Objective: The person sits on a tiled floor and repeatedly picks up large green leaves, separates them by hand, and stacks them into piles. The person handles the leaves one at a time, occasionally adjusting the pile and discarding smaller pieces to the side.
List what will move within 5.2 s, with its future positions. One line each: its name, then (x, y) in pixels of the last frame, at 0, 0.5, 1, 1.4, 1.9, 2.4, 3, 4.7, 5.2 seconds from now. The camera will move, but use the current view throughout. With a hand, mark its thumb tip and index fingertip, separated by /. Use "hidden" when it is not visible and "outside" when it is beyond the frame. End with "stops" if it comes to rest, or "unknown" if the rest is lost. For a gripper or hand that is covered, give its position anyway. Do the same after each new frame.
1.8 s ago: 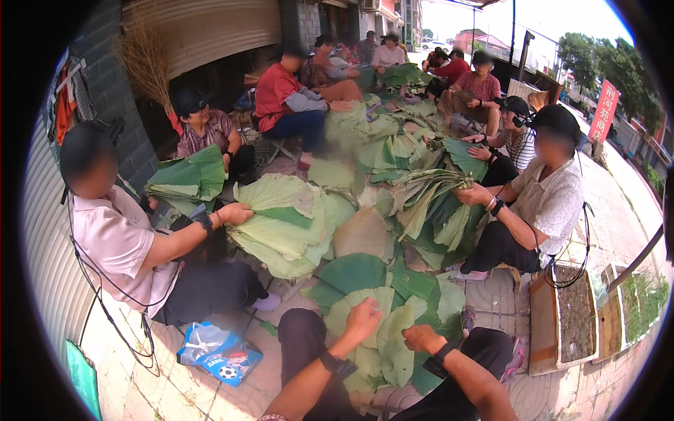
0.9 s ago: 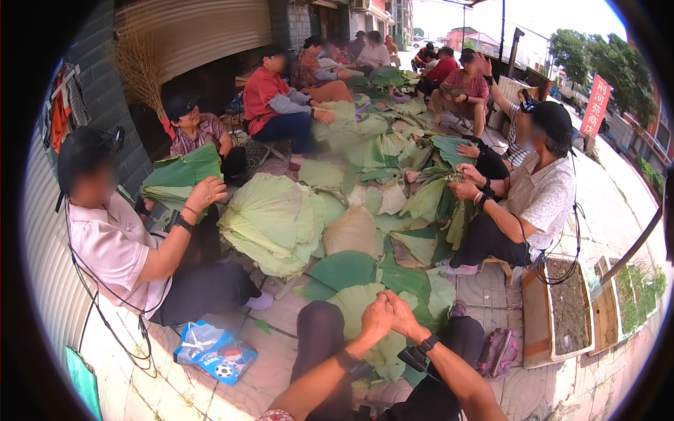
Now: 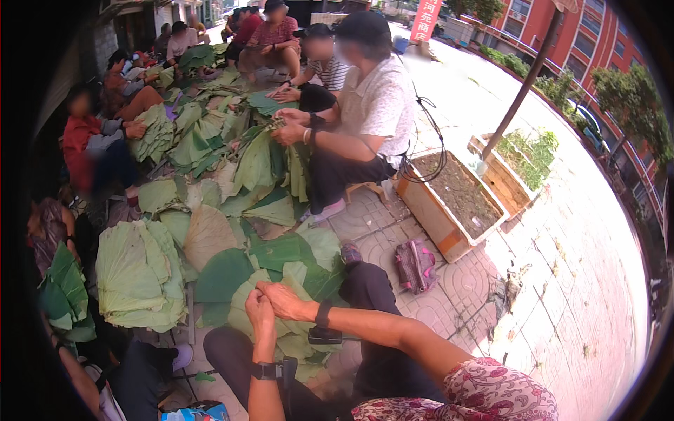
bunch of green lotus leaves: (307, 315) (307, 315) (307, 315) (307, 315) (307, 315) (307, 315) (290, 292) (213, 315) (203, 326)
left hand: (262, 296)/(264, 291) (249, 280)/(265, 281) (262, 283)/(276, 282) (265, 292)/(275, 301) (235, 295)/(244, 303) (220, 310)/(230, 318) (212, 318)/(223, 322) (203, 326)/(197, 319) (192, 332)/(183, 321)
right hand: (260, 300)/(263, 292) (264, 299)/(268, 291) (276, 302)/(278, 298) (282, 323)/(284, 311) (331, 368)/(330, 365) (331, 324)/(333, 307) (300, 290)/(300, 290) (321, 329)/(317, 328) (330, 306)/(332, 306)

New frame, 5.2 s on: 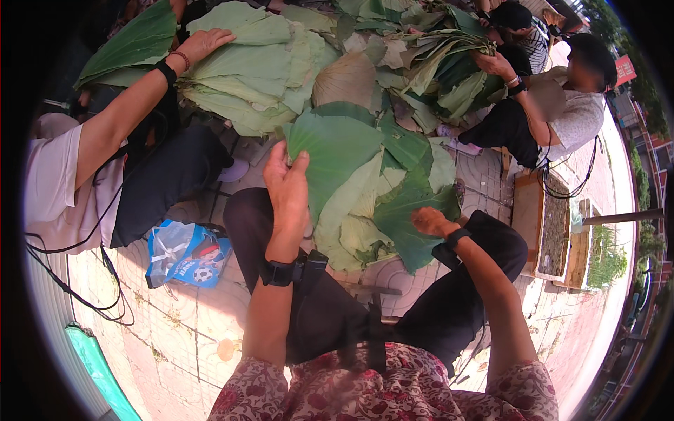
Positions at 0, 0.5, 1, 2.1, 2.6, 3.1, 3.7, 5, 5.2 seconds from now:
bunch of green lotus leaves: (330, 156) (338, 166) (342, 170) (328, 155) (318, 150) (323, 145) (374, 172) (368, 130) (370, 130)
dark green lotus leaf: (416, 219) (416, 219) (430, 224) (357, 168) hidden hidden hidden hidden hidden
folded yellow-green lotus leaf: hidden hidden hidden (356, 194) (355, 180) (362, 173) (418, 86) hidden hidden
left hand: (306, 153)/(302, 137) (313, 155)/(307, 143) (327, 158)/(326, 143) (301, 157)/(294, 150) (292, 151)/(287, 146) (299, 148)/(295, 141) (369, 164)/(360, 155) (374, 156)/(368, 155) (379, 156)/(369, 148)
right hand: (417, 223)/(416, 224) (388, 225)/(382, 211) (396, 234)/(392, 226) (408, 184)/(405, 178) (362, 213)/(365, 216) (384, 192)/(385, 191) (419, 161)/(414, 132) (382, 174)/(383, 156) (382, 176)/(380, 155)

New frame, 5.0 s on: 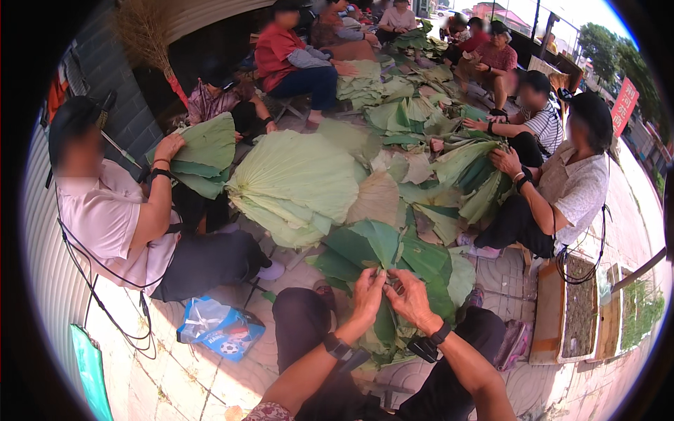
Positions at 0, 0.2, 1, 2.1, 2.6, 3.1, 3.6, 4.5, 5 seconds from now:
bunch of green lotus leaves: (379, 250) (379, 250) (392, 272) (345, 266) (338, 258) (342, 265) (356, 275) (355, 291) (366, 298)
large pale green lotus leaf: hidden hidden hidden (375, 326) (375, 326) (403, 315) (425, 306) (457, 352) (355, 290)
left hand: (383, 273)/(380, 271) (386, 273)/(379, 265) (401, 288)/(396, 276) (318, 263)/(311, 256) (317, 270)/(309, 262) (321, 270)/(315, 261) (333, 263)/(327, 251) (368, 282)/(367, 268) (381, 297)/(378, 285)
right hand: (387, 289)/(390, 273) (386, 290)/(386, 272) (392, 300)/(400, 270) (416, 329)/(419, 325) (390, 299)/(391, 307) (424, 324)/(427, 322) (459, 276)/(461, 278) (354, 280)/(357, 283) (405, 348)/(421, 311)

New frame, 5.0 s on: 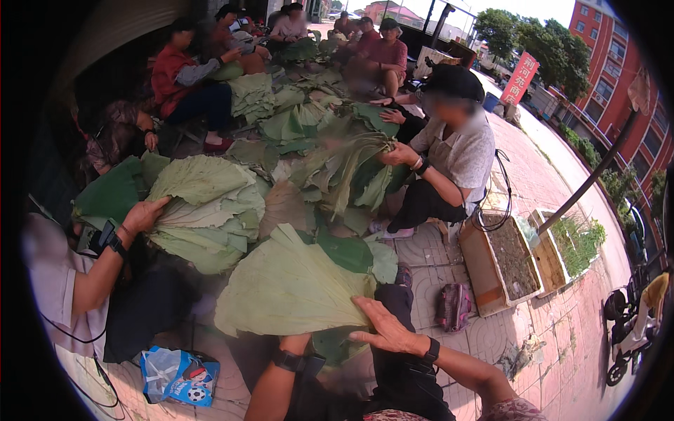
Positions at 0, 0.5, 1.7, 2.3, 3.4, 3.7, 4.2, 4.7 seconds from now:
bunch of green lotus leaves: (300, 300) (335, 298) (338, 320) (334, 318) (309, 305) (258, 291) (263, 286) (259, 278)
left hand: (314, 295)/(308, 286) (322, 284)/(317, 278) (319, 293)/(315, 282) (323, 292)/(322, 291) (276, 291)/(271, 283) (231, 275)/(224, 272) (234, 272)/(229, 268) (229, 268)/(223, 265)
right hand: (355, 335)/(356, 297) (366, 274)/(365, 262) (323, 312)/(315, 304) (326, 301)/(324, 294) (341, 269)/(341, 261) (352, 300)/(349, 291) (313, 331)/(307, 324) (309, 318)/(301, 308)

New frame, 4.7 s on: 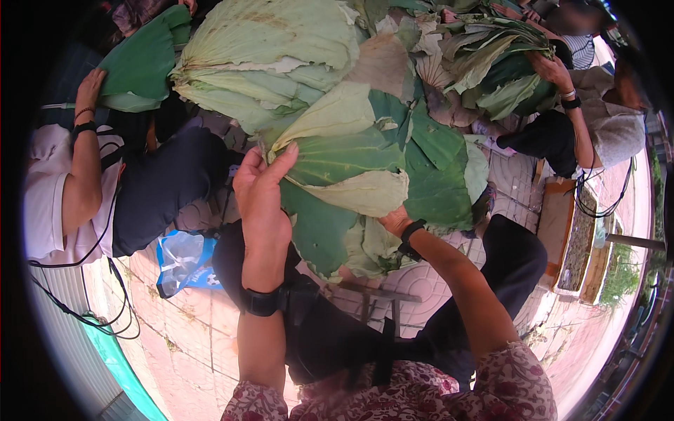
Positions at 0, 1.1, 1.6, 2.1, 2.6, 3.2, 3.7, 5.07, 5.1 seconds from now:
bunch of green lotus leaves: (339, 168) (342, 174) (397, 202) (417, 231) (425, 224) (415, 224) (410, 219) (314, 194) (314, 193)
olive green lotus leaf: (374, 242) (472, 235) (514, 247) hidden hidden hidden hidden hidden hidden
left hand: (293, 146)/(284, 136) (310, 140)/(297, 133) (400, 165)/(385, 152) (418, 171)/(403, 165) (438, 177)/(433, 161) (411, 180)/(409, 152) (392, 178)/(395, 156) (257, 153)/(246, 141) (253, 156)/(243, 145)
right hand: (373, 208)/(367, 193) (491, 170)/(492, 171) (510, 169)/(510, 171) (438, 177)/(440, 173) (450, 164)/(441, 151) (442, 181)/(448, 168) (442, 182)/(448, 167) (538, 197)/(537, 200) (541, 200)/(540, 203)

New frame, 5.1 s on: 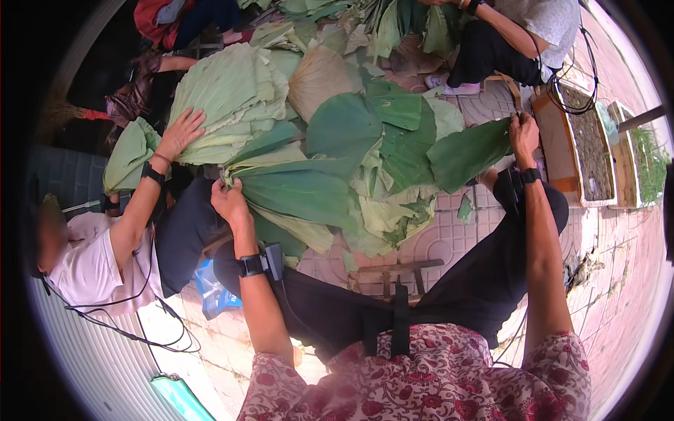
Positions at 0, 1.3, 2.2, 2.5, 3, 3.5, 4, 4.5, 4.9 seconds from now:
bunch of green lotus leaves: (295, 189) (348, 177) (365, 190) (370, 199) (368, 200) (368, 179) (360, 183) (333, 196) (348, 186)
left hand: (238, 178)/(230, 173) (351, 170)/(341, 140) (361, 174)/(356, 154) (362, 177)/(352, 157) (365, 173)/(355, 161) (353, 156)/(343, 143) (337, 154)/(327, 146) (336, 172)/(322, 161) (355, 158)/(340, 148)
right hand: (511, 113)/(514, 117) (358, 157)/(348, 147) (371, 173)/(357, 148) (372, 178)/(368, 162) (380, 160)/(377, 136) (393, 150)/(389, 134) (394, 154)/(388, 139) (383, 160)/(380, 147) (383, 164)/(378, 153)

